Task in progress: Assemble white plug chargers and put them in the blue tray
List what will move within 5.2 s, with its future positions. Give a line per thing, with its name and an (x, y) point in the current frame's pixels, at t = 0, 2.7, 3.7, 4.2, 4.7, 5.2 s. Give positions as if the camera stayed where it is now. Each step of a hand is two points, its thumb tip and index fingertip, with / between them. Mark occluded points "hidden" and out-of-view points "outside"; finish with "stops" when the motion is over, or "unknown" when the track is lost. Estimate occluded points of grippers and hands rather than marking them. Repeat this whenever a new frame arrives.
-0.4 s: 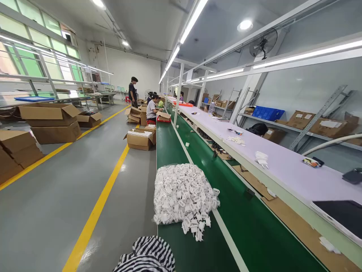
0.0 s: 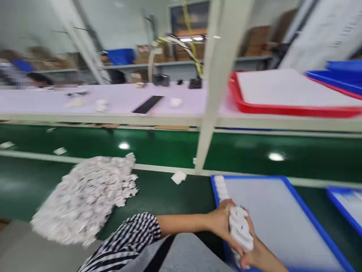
bunch of white chargers: (240, 229) (215, 185) hidden hidden hidden hidden
white charger body: hidden (162, 162) (143, 212) stops
white two-pin plug cap: hidden hidden (140, 181) (142, 210) stops
left hand: (249, 260)/(248, 220) (161, 167)/(163, 162) (140, 231)/(144, 222) (142, 217)/(143, 206) (141, 216)/(142, 206) (139, 219)/(139, 214)
right hand: (234, 254)/(235, 211) (189, 190)/(192, 189) (141, 184)/(141, 181) (142, 212)/(141, 208) (143, 213)/(142, 206) (143, 214)/(144, 213)

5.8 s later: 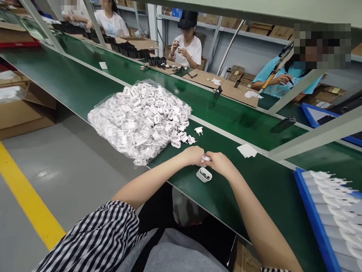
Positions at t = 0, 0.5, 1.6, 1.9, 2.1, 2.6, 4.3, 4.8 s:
white charger body: hidden hidden hidden (191, 105) (191, 105) (191, 105) (221, 125) (213, 153)
left hand: (203, 165)/(197, 162) (203, 164)/(200, 159) (204, 163)/(200, 157) (200, 165)/(198, 156) (203, 165)/(201, 160) (205, 162)/(203, 152) (221, 176)/(226, 172) (185, 138)/(185, 133)
right hand: (204, 162)/(205, 160) (204, 162)/(206, 159) (204, 163)/(204, 159) (206, 163)/(207, 161) (205, 162)/(206, 160) (206, 159)/(204, 156) (220, 128)/(221, 125) (215, 162)/(214, 148)

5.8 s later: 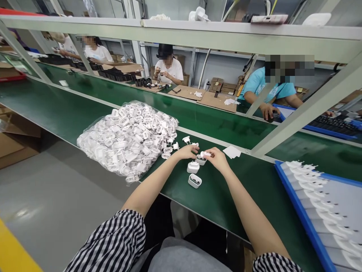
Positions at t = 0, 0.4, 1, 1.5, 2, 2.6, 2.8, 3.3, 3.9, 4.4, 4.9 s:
white charger body: (201, 160) (201, 158) (202, 159) (202, 158) (221, 158) stops
white two-pin plug cap: hidden hidden hidden hidden hidden (197, 180) (203, 178) (206, 178) (206, 180) (200, 180) (198, 181)
left hand: (195, 158)/(199, 148) (200, 161)/(201, 155) (199, 161)/(196, 159) (199, 163)/(197, 159) unknown
right hand: (204, 156)/(203, 153) (203, 159)/(201, 154) (204, 159)/(204, 158) (203, 160)/(202, 158) (221, 157)/(223, 148) (198, 183)/(193, 175) (199, 179)/(203, 179) (206, 176)/(210, 179) (203, 176)/(210, 181) (200, 184)/(201, 170) (198, 186)/(195, 178)

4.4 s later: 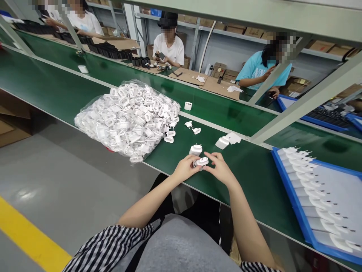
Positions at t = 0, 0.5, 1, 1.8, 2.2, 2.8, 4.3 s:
white charger body: (196, 150) (196, 150) (196, 150) (196, 150) (203, 152) (223, 147) (223, 147)
white charger body: (199, 163) (198, 164) (199, 166) (198, 167) (204, 160) (223, 152) (223, 152)
white charger body: (188, 106) (188, 106) (188, 106) (188, 106) (188, 106) (247, 85) (200, 163)
white two-pin plug cap: (197, 131) (197, 131) (197, 131) (197, 131) (197, 131) (196, 127) (198, 160)
left hand: (200, 167)/(201, 160) (199, 169)/(199, 160) (200, 170)/(198, 166) (198, 171)/(194, 159) (204, 165)/(203, 143) (206, 144)/(206, 129) (198, 166)/(196, 161)
right hand: (203, 165)/(204, 153) (200, 166)/(198, 159) (204, 168)/(201, 168) (209, 167)/(203, 158) (225, 121)/(226, 115) (236, 113)/(240, 108) (202, 165)/(199, 162)

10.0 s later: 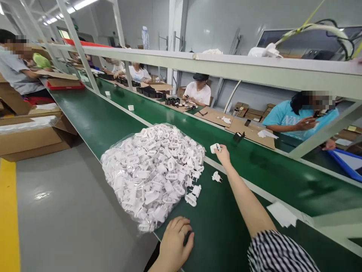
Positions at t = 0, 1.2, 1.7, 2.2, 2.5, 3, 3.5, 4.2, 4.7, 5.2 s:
white charger body: (215, 148) (207, 213) (206, 213) (211, 214) (208, 219) (223, 247) (234, 264) (282, 266) (285, 263) (285, 263)
white two-pin plug cap: (216, 177) (210, 209) (207, 207) (211, 210) (211, 212) (224, 241) hidden hidden hidden hidden
white two-pin plug cap: hidden hidden hidden hidden hidden hidden hidden (209, 219) (248, 214) (237, 219)
left hand: (189, 232)/(192, 230) (209, 220)/(206, 201) (207, 220)/(205, 203) (211, 224)/(204, 209) (204, 227)/(202, 218) (221, 261)/(220, 238) outside/(230, 256) (202, 219)/(206, 217) (241, 213)/(244, 214) (220, 195)/(219, 188)
right hand: (215, 152)/(217, 147) (218, 215)/(214, 211) (211, 213)/(206, 209) (212, 218)/(210, 217) (212, 215)/(211, 217) (226, 251)/(221, 241) outside/(237, 269) (292, 267)/(291, 245) (255, 221)/(248, 210) (239, 223)/(235, 215)

